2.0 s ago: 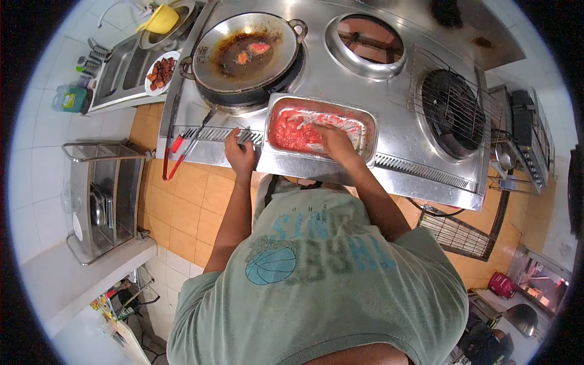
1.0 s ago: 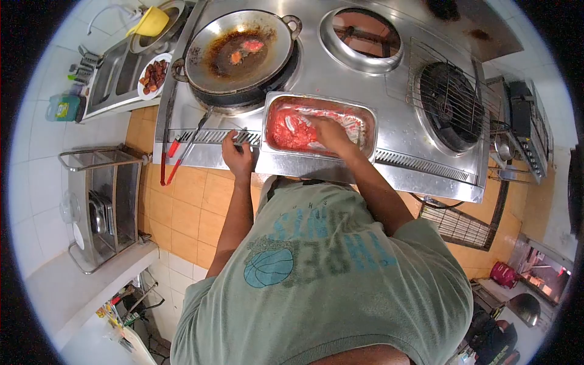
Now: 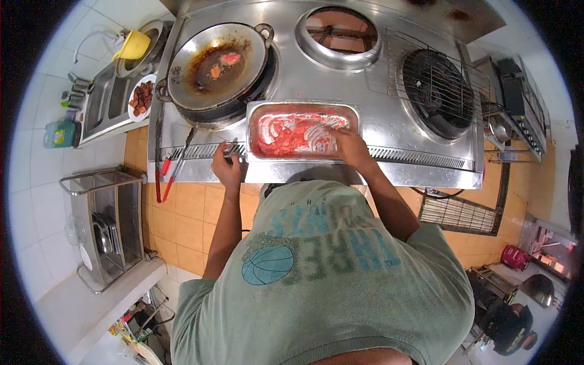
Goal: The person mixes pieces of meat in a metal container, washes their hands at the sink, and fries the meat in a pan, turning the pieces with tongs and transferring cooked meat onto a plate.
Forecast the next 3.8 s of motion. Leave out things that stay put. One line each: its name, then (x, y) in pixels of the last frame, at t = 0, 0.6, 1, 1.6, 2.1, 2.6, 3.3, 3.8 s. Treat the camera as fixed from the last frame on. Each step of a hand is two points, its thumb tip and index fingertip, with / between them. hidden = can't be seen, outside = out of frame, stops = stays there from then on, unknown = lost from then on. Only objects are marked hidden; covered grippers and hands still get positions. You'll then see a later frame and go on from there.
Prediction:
red-handled metal tongs: (168, 164) (168, 164) (168, 164) (168, 164) (168, 164) (168, 164) (158, 165) (203, 86)
metal spoon: (328, 129) (313, 135) (294, 149) (284, 146) (303, 129) (310, 156) (313, 154) hidden
red marinated raw meat: (285, 140) (285, 143) (275, 146) (266, 144) (274, 130) (285, 137) stops
left hand: (233, 154)/(225, 142) (242, 155)/(232, 141) (263, 163)/(249, 142) (265, 164)/(244, 139) (248, 157)/(231, 141) (186, 173)/(159, 167) (156, 204)/(143, 188) (219, 140)/(211, 114)
right hand: (335, 143)/(325, 126) (326, 150)/(315, 133) (305, 163)/(296, 152) (295, 153)/(281, 146) (312, 143)/(298, 131) (300, 172)/(305, 150) (307, 145)/(322, 132) (211, 121)/(216, 119)

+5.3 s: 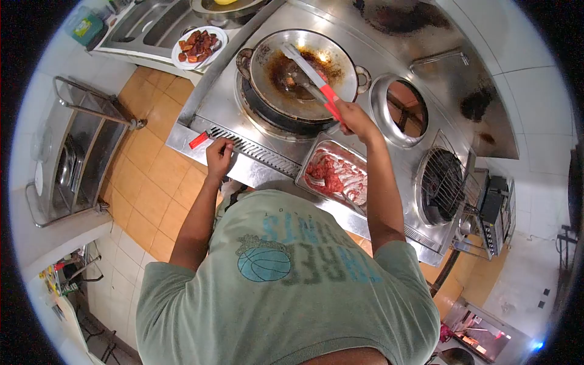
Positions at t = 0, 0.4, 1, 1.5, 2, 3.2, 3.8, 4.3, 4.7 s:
red-handled metal tongs: (316, 84) (327, 87) (316, 108) (318, 110) (318, 123) (327, 112) (323, 109) (322, 113) (332, 113)
small browned meat piece: (289, 81) (289, 81) (289, 81) (298, 83) (283, 91) (287, 95) (283, 92) (279, 97) (286, 100)
right hand: (334, 97)/(336, 118) (346, 121)/(344, 124) (318, 132)/(332, 119) (317, 135)/(328, 124) (320, 148)/(327, 133) (331, 143)/(337, 132) (328, 138)/(334, 128) (330, 146)/(336, 131) (344, 144)/(347, 131)

